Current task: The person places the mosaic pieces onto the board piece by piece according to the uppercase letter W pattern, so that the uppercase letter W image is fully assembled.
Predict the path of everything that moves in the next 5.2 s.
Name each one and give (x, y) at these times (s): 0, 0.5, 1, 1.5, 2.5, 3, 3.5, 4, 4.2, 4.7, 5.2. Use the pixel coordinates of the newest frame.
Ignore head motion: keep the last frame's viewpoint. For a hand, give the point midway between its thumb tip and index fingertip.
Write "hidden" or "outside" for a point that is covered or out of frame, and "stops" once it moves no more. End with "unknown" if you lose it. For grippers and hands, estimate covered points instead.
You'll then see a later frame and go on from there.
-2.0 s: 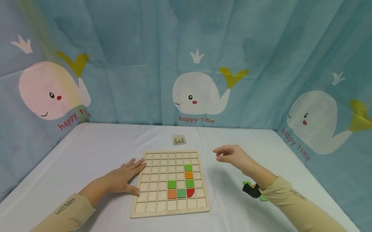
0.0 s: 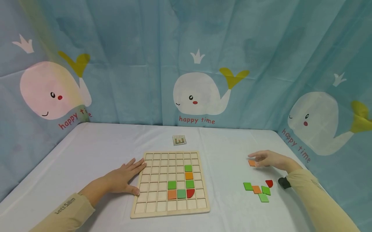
orange square tile: (252, 163) (252, 163) (252, 163) (252, 162) (245, 155) (235, 155) (224, 158) (214, 158) (209, 158) (199, 164) (193, 167)
right hand: (248, 162) (250, 166) (251, 167) (251, 165) (242, 157) (232, 156) (222, 157) (211, 158) (207, 159) (196, 163) (189, 167)

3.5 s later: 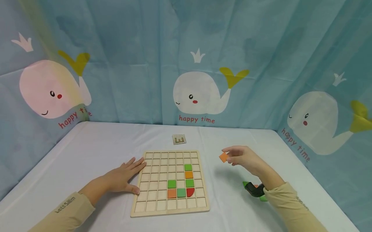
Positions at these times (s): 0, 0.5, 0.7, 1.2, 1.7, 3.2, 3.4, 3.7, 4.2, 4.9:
orange square tile: (224, 157) (214, 157) (209, 158) (199, 163) (193, 166) (172, 175) stops
right hand: (221, 156) (211, 157) (206, 158) (196, 162) (189, 166) (167, 175) (167, 176) (168, 173) (186, 165) (219, 159)

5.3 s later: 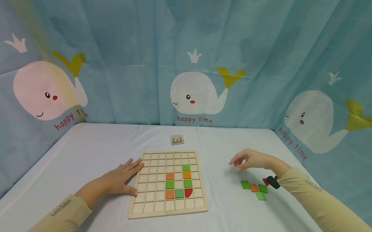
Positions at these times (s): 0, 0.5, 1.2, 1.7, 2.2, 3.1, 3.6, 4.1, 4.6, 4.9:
green square tile: (245, 184) (245, 184) (245, 185) (246, 185) (243, 181) (220, 167) (208, 167) (196, 174) (180, 180) (174, 183)
right hand: (231, 169) (242, 183) (241, 186) (244, 185) (242, 180) (217, 166) (205, 166) (192, 173) (176, 178) (170, 182)

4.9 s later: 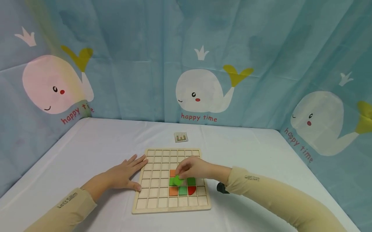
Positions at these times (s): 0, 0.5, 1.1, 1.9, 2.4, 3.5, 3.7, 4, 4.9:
green square tile: (178, 180) (166, 187) (164, 192) stops
right hand: (173, 180) (161, 185) (158, 190) (162, 184) (176, 172) (214, 158) (220, 157) (229, 156) (253, 168)

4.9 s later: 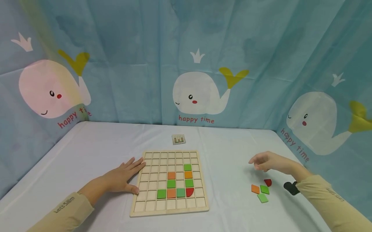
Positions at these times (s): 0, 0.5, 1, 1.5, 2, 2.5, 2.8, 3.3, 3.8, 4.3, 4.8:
red quarter-circle tile: (268, 182) (268, 182) (268, 182) (268, 182) (269, 183) (262, 176) (257, 171) (247, 165) (236, 164) (222, 164) (210, 168)
right hand: (250, 168) (262, 180) (265, 184) (265, 185) (266, 183) (259, 176) (252, 170) (242, 163) (231, 162) (217, 164) (206, 167)

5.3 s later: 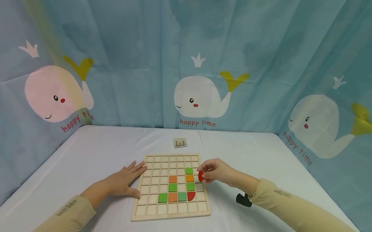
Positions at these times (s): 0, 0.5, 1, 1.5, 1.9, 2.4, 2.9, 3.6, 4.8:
red quarter-circle tile: (201, 176) (187, 184) (172, 186) (165, 188) (161, 189) (155, 191) (154, 195) stops
right hand: (196, 176) (181, 184) (166, 187) (159, 189) (155, 190) (149, 192) (148, 196) (148, 198) (183, 171)

